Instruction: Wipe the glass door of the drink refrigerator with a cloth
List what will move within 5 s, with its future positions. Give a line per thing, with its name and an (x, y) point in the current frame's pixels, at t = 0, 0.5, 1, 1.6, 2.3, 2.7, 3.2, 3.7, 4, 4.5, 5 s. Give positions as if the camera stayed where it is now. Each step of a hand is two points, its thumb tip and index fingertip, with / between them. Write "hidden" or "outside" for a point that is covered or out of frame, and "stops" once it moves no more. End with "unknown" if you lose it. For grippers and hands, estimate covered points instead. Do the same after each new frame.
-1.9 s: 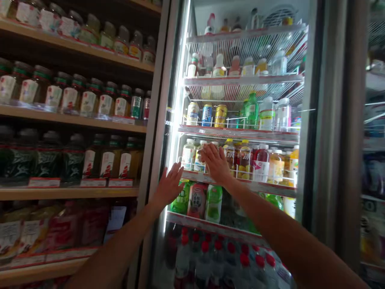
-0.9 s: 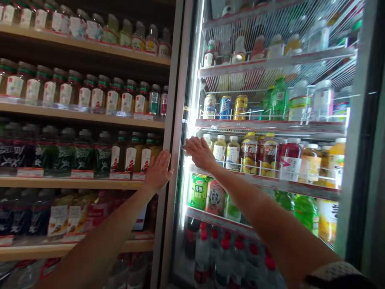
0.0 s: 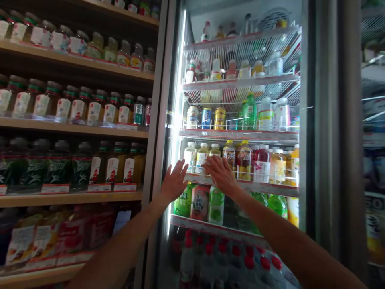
small beige cloth: (212, 165) (238, 167) (260, 174) (284, 201) (289, 178) (253, 179) (252, 170) (187, 164) (247, 179) (240, 182) (237, 176)
left hand: (187, 179)/(189, 165) (210, 187)/(211, 172) (219, 188)/(218, 172) (220, 194)/(217, 178) (219, 194)/(216, 178) (224, 190)/(221, 175) (269, 180)/(263, 166) (198, 167)/(192, 158) (243, 186)/(248, 175) (238, 190)/(242, 179) (239, 184)/(241, 172)
right hand: (209, 179)/(201, 170) (237, 182)/(228, 171) (260, 187)/(252, 177) (278, 204)/(273, 193) (282, 192)/(277, 178) (251, 193)/(243, 180) (273, 185)/(280, 168) (276, 181)/(282, 165) (276, 181)/(280, 166) stops

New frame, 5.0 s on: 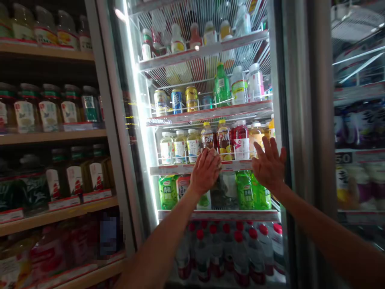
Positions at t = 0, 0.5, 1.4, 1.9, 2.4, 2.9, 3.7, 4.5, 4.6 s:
small beige cloth: (212, 160) (200, 148) (167, 130) (190, 124) (216, 129) (209, 124) (192, 130) (168, 135) (159, 134)
left hand: (216, 168)/(216, 155) (209, 155)/(207, 143) (179, 132)/(173, 122) (197, 128)/(194, 116) (218, 134)/(218, 122) (215, 130)/(214, 117) (206, 136)/(203, 123) (179, 137)/(173, 126) (172, 134)/(164, 123)
right hand: (252, 158)/(254, 142) (251, 158)/(255, 141) (231, 137)/(231, 121) (232, 138)/(231, 121) (232, 137)/(231, 122) stops

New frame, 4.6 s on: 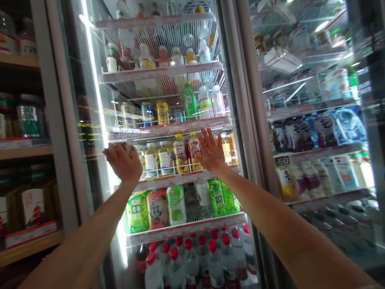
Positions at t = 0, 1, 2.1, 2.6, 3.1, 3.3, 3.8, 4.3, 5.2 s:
small beige cloth: (122, 151) (137, 151) (142, 167) (140, 171) (128, 175) (162, 171) (172, 164) (176, 157) (158, 157)
left hand: (138, 150)/(128, 139) (152, 152)/(143, 140) (154, 169)/(146, 157) (152, 173)/(144, 160) (144, 177)/(134, 164) (165, 175)/(164, 162) (174, 170)/(175, 158) (178, 162)/(177, 149) (165, 163)/(162, 151)

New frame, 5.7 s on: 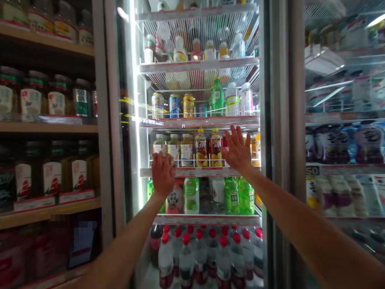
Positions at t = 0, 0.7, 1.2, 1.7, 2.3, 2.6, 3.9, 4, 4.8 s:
small beige cloth: (165, 164) (192, 181) (185, 180) (196, 170) (198, 166) (159, 148) (203, 145) (194, 140) (160, 118)
left hand: (173, 168)/(171, 156) (194, 191)/(197, 180) (188, 185)/(188, 173) (198, 176)/(199, 164) (199, 172)/(202, 160) (172, 150)/(165, 139) (206, 154)/(210, 143) (198, 147)/(199, 135) (169, 118)/(162, 108)
right hand: (220, 147)/(224, 131) (219, 164)/(222, 147) (219, 173)/(220, 157) (218, 174)/(219, 159) (218, 174)/(219, 159) (218, 174)/(219, 159) (221, 155)/(222, 140) (222, 145)/(224, 131) (223, 143)/(223, 129)

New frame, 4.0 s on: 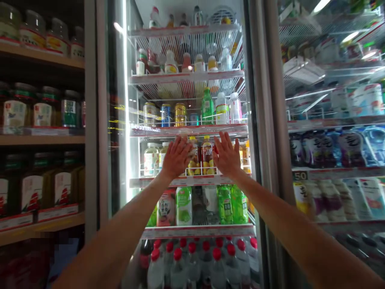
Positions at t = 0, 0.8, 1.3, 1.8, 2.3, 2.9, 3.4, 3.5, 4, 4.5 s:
small beige cloth: (184, 149) (150, 128) (169, 119) (199, 129) (148, 127) (194, 140) (189, 146) (192, 150) (177, 151) (191, 154)
left hand: (188, 156)/(190, 143) (159, 128)/(152, 118) (174, 126)/(172, 115) (202, 134)/(203, 122) (158, 129)/(151, 120) (195, 144)/(196, 132) (190, 151)/(190, 139) (192, 156)/(194, 144) (179, 155)/(178, 143) (192, 162)/(195, 149)

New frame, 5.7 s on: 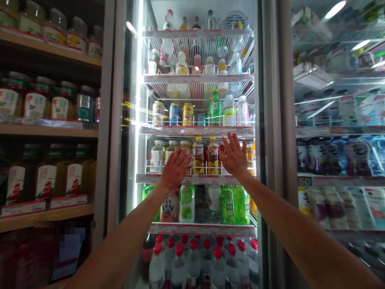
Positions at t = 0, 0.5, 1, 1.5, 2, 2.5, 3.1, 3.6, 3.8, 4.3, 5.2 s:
small beige cloth: (183, 159) (196, 165) (191, 165) (183, 164) (180, 158) (189, 156) (244, 140) (244, 127) (203, 141) (213, 139) (245, 137)
left hand: (186, 166)/(188, 155) (197, 171)/(199, 159) (192, 170)/(193, 158) (188, 170)/(188, 158) (184, 160)/(179, 146) (182, 169)/(170, 149) (170, 164)/(160, 149) (169, 164)/(160, 150) (169, 164)/(160, 150) (170, 161)/(163, 147) (187, 149)/(182, 134)
right hand: (221, 152)/(222, 138) (220, 152)/(222, 137) (220, 152)/(222, 138) (220, 152)/(222, 138) (222, 152)/(222, 139) (188, 162)/(184, 148) (231, 142)/(235, 132) (229, 131)/(235, 120) (199, 145)/(199, 133) (210, 143)/(212, 130) (232, 140)/(238, 128)

